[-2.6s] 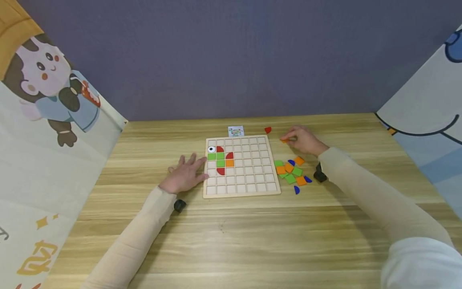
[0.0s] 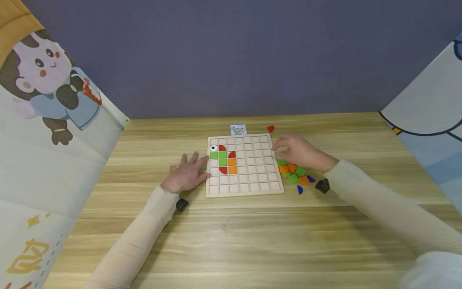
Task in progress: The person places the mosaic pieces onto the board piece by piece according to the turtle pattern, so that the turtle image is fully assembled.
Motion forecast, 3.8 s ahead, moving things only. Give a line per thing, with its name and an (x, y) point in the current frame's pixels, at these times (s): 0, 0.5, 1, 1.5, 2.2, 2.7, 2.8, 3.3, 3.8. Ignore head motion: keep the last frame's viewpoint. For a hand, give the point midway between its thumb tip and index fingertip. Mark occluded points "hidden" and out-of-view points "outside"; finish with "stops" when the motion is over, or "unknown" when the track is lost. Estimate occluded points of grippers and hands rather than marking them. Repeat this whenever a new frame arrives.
green square tile: (282, 162) (282, 162) (280, 156) (267, 149) (240, 154) stops
right hand: (277, 154) (288, 165) (286, 159) (270, 152) (244, 157) (271, 155) (281, 160) (290, 174) (286, 169)

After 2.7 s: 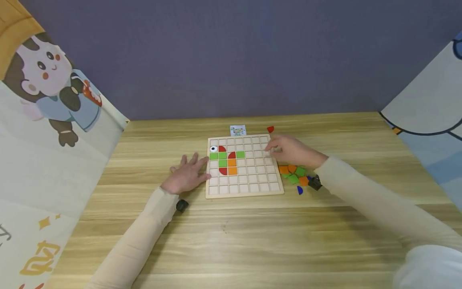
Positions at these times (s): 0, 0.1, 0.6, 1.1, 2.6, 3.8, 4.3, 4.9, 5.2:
orange square tile: (284, 169) (284, 169) (284, 170) (281, 165) (241, 162) (245, 155) stops
green square tile: (287, 175) (287, 175) (287, 175) (287, 175) (287, 175) (286, 158) (264, 163) (245, 164) (245, 163)
right hand: (270, 155) (280, 161) (289, 175) (286, 170) (247, 165) (290, 161) (270, 166) (249, 167) (250, 167)

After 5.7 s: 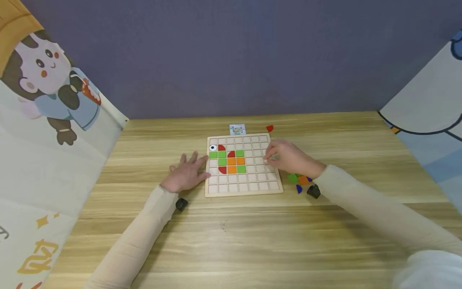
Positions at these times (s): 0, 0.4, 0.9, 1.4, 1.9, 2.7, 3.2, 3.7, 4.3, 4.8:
orange square tile: (290, 166) (290, 166) (286, 163) (280, 160) (274, 152) (247, 155) stops
green square tile: hidden (296, 171) (296, 171) (296, 171) (296, 171) (296, 171) (296, 171) (296, 171) (287, 167) (250, 163)
right hand: (269, 163) (296, 164) (290, 165) (285, 164) (278, 157) (250, 158) (259, 154) (296, 170) (289, 171) (253, 166)

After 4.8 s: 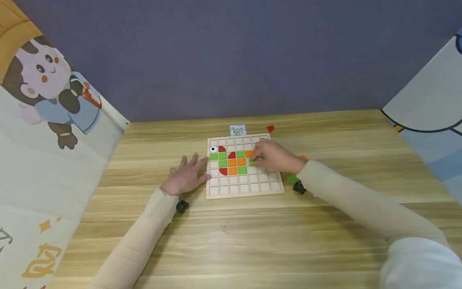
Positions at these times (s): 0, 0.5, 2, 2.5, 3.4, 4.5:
orange square tile: hidden hidden (306, 183) (276, 172) (249, 173) (252, 169)
right hand: (255, 164) (252, 166) (306, 187) (278, 178) (251, 178) (273, 132)

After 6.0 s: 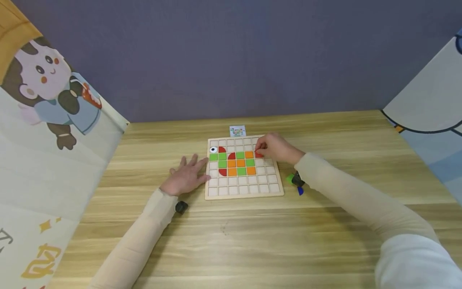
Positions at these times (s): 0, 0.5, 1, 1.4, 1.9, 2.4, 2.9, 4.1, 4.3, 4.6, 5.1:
orange square tile: hidden hidden (302, 159) (303, 159) (279, 161) (260, 162) stops
green square tile: (290, 178) (290, 178) (290, 178) (290, 178) (290, 178) (290, 178) (290, 178) (285, 174) (271, 172) (261, 169) (260, 170)
right hand: (258, 154) (269, 150) (298, 162) (304, 162) (281, 164) (263, 166) (264, 164) (288, 178) (275, 177) (265, 174) (264, 175)

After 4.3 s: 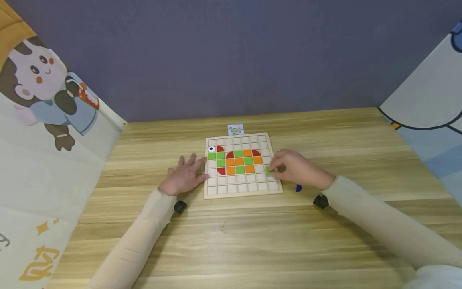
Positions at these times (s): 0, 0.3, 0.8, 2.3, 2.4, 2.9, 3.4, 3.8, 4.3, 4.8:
green square tile: (269, 170) (259, 168) stops
blue half-circle tile: (289, 157) (289, 157) (289, 157) (272, 155) (268, 156) stops
right hand: (273, 175) (263, 173) (262, 174) (273, 158) (270, 159) (267, 158) (267, 169) (285, 172) (301, 194) (295, 190)

